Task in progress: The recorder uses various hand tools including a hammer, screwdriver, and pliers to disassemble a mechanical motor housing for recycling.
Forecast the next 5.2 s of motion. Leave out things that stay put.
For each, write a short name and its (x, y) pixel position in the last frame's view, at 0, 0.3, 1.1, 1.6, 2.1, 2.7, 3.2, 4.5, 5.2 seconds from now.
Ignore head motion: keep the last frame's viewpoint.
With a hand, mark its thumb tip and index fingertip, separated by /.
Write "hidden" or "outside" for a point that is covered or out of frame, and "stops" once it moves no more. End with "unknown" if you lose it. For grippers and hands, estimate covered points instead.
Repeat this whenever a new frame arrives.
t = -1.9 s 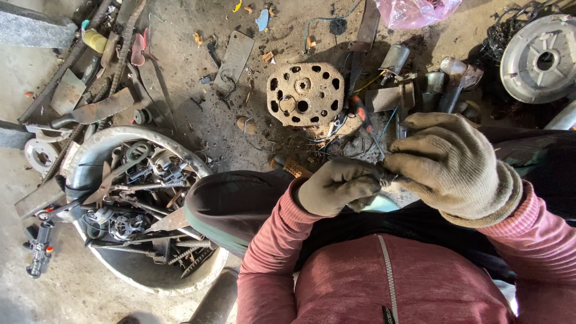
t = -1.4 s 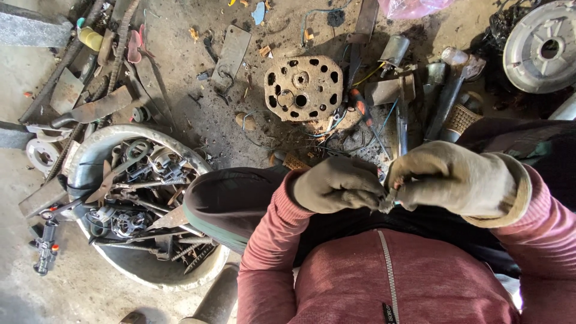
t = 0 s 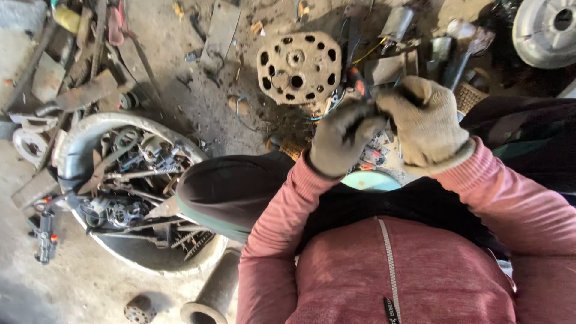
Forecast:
hammer with dark metal handle: (461, 56) (461, 56) (456, 50) (453, 48) (352, 98) (374, 127) stops
small dark motor part with wires: (378, 106) (338, 85) (300, 88) (300, 85) (297, 86) hidden hidden hidden hidden
silver cylindrical motor housing: (397, 24) (397, 24) (397, 24) (397, 24) (397, 24) (390, 22) (394, 20) (398, 62) (375, 74)
motor armature with copper windings: hidden hidden hidden hidden hidden hidden hidden (386, 88) (371, 91)
left hand: (377, 123)/(380, 120) (330, 91)/(331, 81) (297, 82)/(298, 76) (305, 81)/(301, 87) (308, 84)/(302, 81) (334, 104)/(337, 99) (341, 82)/(340, 69) (389, 107)/(378, 84) (368, 84)/(384, 86)
right hand: (383, 102)/(380, 106) (353, 69)/(361, 92) (446, 51)/(481, 47) (438, 60)/(450, 56) (364, 118)/(370, 105) (391, 25)/(406, 14) (400, 1)/(398, 6) (416, 20)/(402, 10) (390, 44)/(389, 29)

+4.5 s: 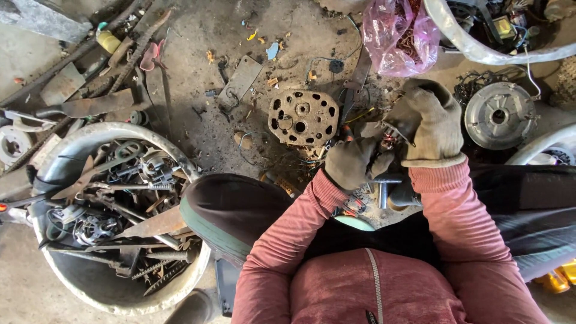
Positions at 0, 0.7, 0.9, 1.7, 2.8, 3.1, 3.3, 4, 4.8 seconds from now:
silver cylindrical motor housing: (405, 119) (383, 126) (383, 125) (461, 87) (376, 113) (367, 111) stops
motor armature with copper windings: (390, 139) (372, 142) (370, 140) (376, 162) (354, 154) (356, 144) (370, 141) (365, 124) hidden
left hand: (391, 153)/(381, 136) (367, 138)/(379, 142) (379, 149)/(379, 147) (364, 173)/(360, 175) (334, 154)/(351, 150) (327, 134)/(354, 140) (365, 148)/(348, 124) (303, 133)/(343, 152) (318, 128)/(326, 127)
right hand: (420, 93)/(407, 86) (396, 107)/(394, 98) (394, 105)/(392, 92) (409, 89)/(404, 92) (380, 105)/(396, 102) (388, 99)/(383, 97) (384, 116)/(363, 117) (390, 115)/(360, 120) (480, 56)/(478, 52)

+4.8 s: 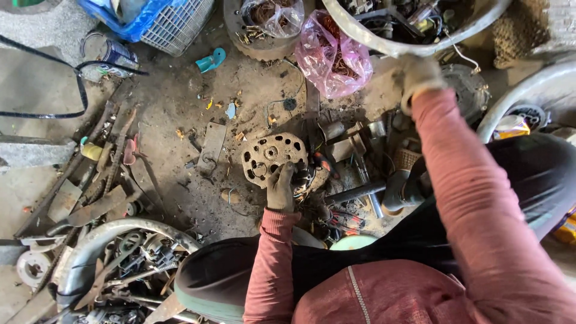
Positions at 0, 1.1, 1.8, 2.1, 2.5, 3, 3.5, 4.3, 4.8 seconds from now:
hammer with dark metal handle: (347, 195) (347, 195) (347, 195) (347, 195) (347, 195) (315, 209) (312, 190) (373, 158) (405, 142)
small dark motor part with wires: hidden (259, 167) (259, 171) (258, 177) (248, 181) hidden hidden hidden hidden
left hand: (286, 167)/(294, 163) (245, 158)/(246, 155) (247, 164)/(249, 158) (247, 170)/(247, 164) (238, 181)/(238, 176) (225, 186)/(233, 188) (237, 181)/(241, 183) (273, 192)/(271, 190) (292, 205)/(288, 204)
right hand: (396, 63)/(395, 58) (381, 137)/(380, 134) (344, 199)/(347, 197) (331, 178)/(340, 185) (347, 194)/(348, 190) (343, 210)/(343, 201) (329, 200)/(333, 197) unknown

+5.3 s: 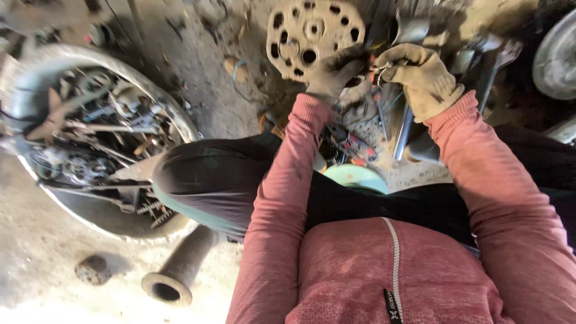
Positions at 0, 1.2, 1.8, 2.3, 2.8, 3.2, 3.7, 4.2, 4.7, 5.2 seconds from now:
hammer with dark metal handle: (493, 70) (493, 70) (493, 70) (493, 70) (493, 70) (493, 70) (493, 70) (539, 74) (500, 8) (371, 29)
small dark motor part with wires: (372, 67) (377, 60) (383, 69) (369, 77) (388, 68) (408, 60) (439, 46) (355, 40) (283, 57) (247, 66)
left hand: (357, 68)/(361, 56) (369, 60)/(375, 69) (388, 79)/(383, 91) (369, 73)/(359, 87) (407, 91)/(400, 75) (444, 95)/(437, 72) (414, 66)/(412, 49) (369, 48)/(361, 34) (292, 48)/(286, 43) (254, 63)/(251, 61)
right hand: (385, 75)/(382, 64) (399, 77)/(398, 56) (399, 54)/(387, 58) (399, 87)/(405, 67) outside outside (490, 42)/(487, 18) (520, 106)/(530, 106) (483, 61)/(514, 42) (392, 65)/(398, 55)

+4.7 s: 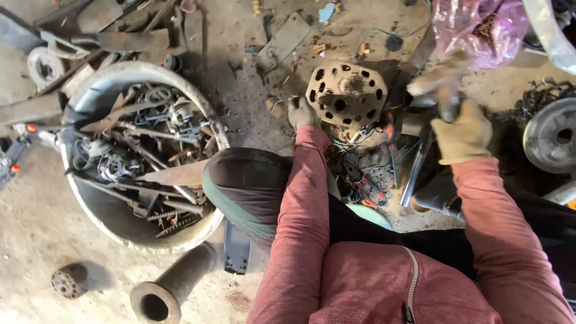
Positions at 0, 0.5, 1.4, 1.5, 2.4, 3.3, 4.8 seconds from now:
hammer with dark metal handle: (445, 90) (357, 91) (366, 95) (353, 101) (370, 81) (364, 89) (360, 80)
small dark motor part with wires: (295, 102) (267, 102) (320, 108) (310, 109) (303, 109) stops
left hand: (304, 96)/(299, 93) (273, 100)/(270, 99) (332, 111)/(329, 105) (324, 109)/(320, 106) (308, 104)/(306, 105) stops
right hand: (436, 121)/(455, 111) (375, 115)/(380, 109) (366, 124)/(382, 115) (363, 126)/(375, 118) (369, 114)/(380, 110) (374, 114)/(386, 108) (372, 115)/(383, 105)

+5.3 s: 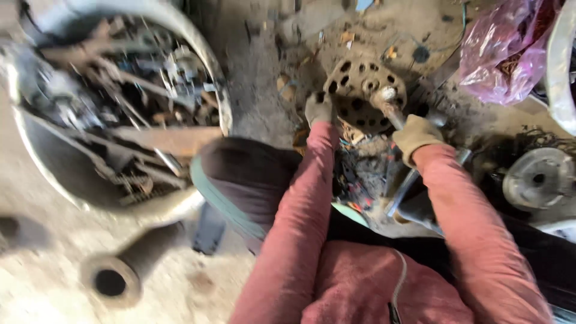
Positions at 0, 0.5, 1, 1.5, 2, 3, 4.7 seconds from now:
hammer with dark metal handle: (390, 106) (409, 94) (407, 91) (388, 107) (403, 95) (393, 114) (472, 155)
small dark motor part with wires: (320, 96) (320, 97) (318, 99) (314, 101) (319, 104) (321, 104) (382, 87)
left hand: (329, 91)/(324, 91) (326, 93)/(323, 93) (327, 95)/(325, 97) (323, 97)/(321, 97) (325, 103)/(320, 102) (327, 98)/(322, 97) (377, 77)/(393, 77)
right hand: (397, 130)/(407, 124) (400, 130)/(416, 123) (397, 125)/(412, 120) (399, 139)/(409, 130) (397, 129)/(409, 122) (395, 144)/(406, 137) (449, 167)/(453, 170)

